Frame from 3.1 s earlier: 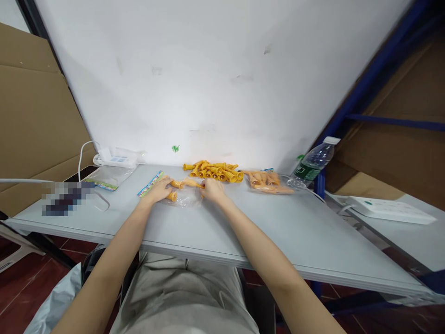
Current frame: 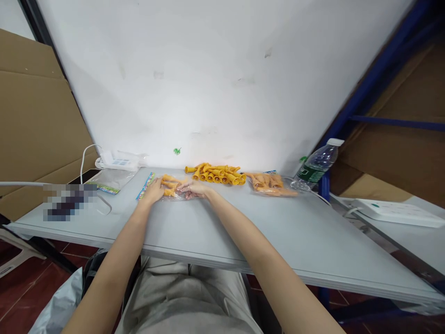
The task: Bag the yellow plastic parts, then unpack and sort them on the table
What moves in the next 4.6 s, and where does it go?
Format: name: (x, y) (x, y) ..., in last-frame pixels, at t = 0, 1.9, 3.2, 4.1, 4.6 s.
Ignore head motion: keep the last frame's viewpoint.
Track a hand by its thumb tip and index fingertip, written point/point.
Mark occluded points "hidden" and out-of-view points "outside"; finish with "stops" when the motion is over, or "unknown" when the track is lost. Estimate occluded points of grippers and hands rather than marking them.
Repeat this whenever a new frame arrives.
yellow plastic horn-shaped part: (192, 170) (192, 170) (190, 169) (188, 167) (203, 161)
right hand: (178, 192)/(176, 190) (178, 195)/(172, 194) (190, 177)/(186, 165) (190, 171)/(185, 169) (205, 167)/(201, 161)

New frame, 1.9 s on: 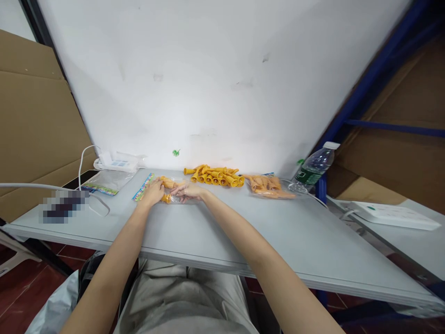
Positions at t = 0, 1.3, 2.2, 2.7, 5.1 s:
yellow plastic horn-shaped part: (191, 172) (189, 170) (187, 169) (202, 162) (172, 189)
right hand: (176, 197)/(170, 195) (189, 178)/(185, 167) (189, 172)/(184, 170) (203, 168)/(199, 163) (178, 188)/(175, 186)

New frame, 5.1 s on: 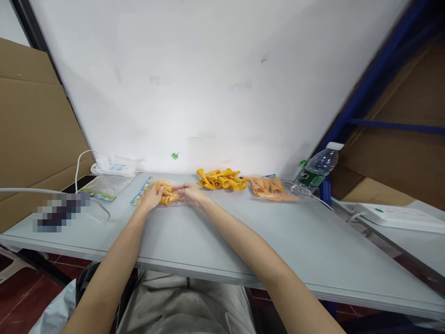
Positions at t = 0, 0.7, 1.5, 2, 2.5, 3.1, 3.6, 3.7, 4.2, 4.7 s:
clear plastic bag with colorful header: (165, 194) (165, 193) (164, 193) (173, 192) (172, 192) (168, 193) (167, 192) (167, 192) (166, 193) (165, 205)
yellow plastic horn-shaped part: hidden hidden (205, 186) (192, 193) (184, 192) (175, 191) hidden hidden hidden hidden
right hand: (177, 193)/(173, 190) (181, 190)/(177, 189) (213, 192)/(209, 193) (198, 198)/(194, 194) unknown

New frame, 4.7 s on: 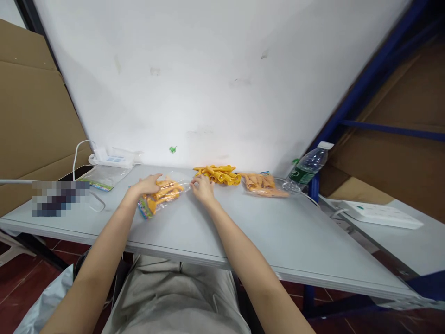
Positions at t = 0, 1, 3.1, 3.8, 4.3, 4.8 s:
clear plastic bag with colorful header: (161, 196) (177, 202) (182, 207) (253, 165) (260, 172) (266, 179)
left hand: (157, 188)/(160, 174) (172, 178)/(170, 178) (175, 177)/(173, 173) (161, 175)/(160, 173) stops
right hand: (191, 184)/(190, 186) (200, 179)/(201, 181) (186, 171)/(188, 175) (272, 163)/(272, 164) unknown

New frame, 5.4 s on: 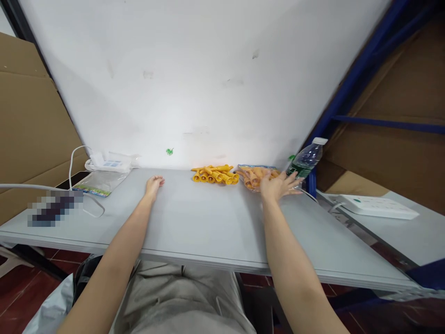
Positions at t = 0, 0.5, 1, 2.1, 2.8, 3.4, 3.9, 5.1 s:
clear plastic bag with colorful header: (102, 182) (102, 182) (102, 181) (156, 177) stops
yellow plastic horn-shaped part: hidden hidden hidden (199, 171) (199, 171) (195, 173) (197, 179) (195, 187)
left hand: (163, 180)/(162, 178) (144, 184)/(137, 175) (122, 178)/(119, 181) (156, 185)/(157, 185) (155, 183)/(157, 187) (155, 186)/(159, 186) (155, 186)/(159, 185) (154, 185)/(159, 178)
right hand: (268, 175)/(280, 169) (223, 179)/(218, 171) (216, 184)/(209, 178) (212, 182)/(205, 178) (192, 181)/(193, 177) (195, 177)/(195, 174) (201, 188)/(201, 181) (202, 191)/(198, 187)

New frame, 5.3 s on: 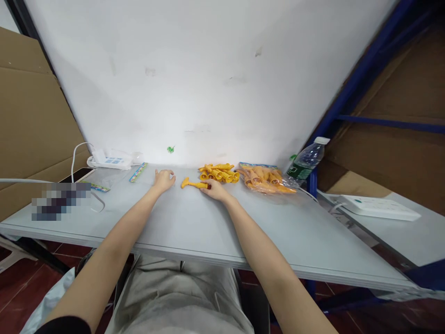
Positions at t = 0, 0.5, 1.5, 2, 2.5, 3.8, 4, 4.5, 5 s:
clear plastic bag with colorful header: (155, 176) (159, 177) (172, 181) (171, 181) (168, 182) (161, 185) stops
yellow plastic horn-shaped part: (196, 185) (196, 181) (178, 183) (167, 180) (161, 184) (159, 187) stops
yellow plastic horn-shaped part: hidden hidden hidden hidden hidden (206, 168) (206, 168) (205, 163) (194, 180)
left hand: (174, 177)/(174, 176) (178, 178)/(179, 181) (151, 178)/(154, 180) (151, 180)/(156, 185) (145, 176)/(151, 179) (156, 181)/(158, 179) stops
right hand: (201, 189)/(199, 184) (201, 185)/(200, 180) (186, 187)/(185, 186) (176, 186)/(175, 183) (169, 189)/(167, 184) (204, 173)/(204, 167) (208, 170)/(207, 168) (209, 167)/(204, 166) (199, 186)/(195, 185)

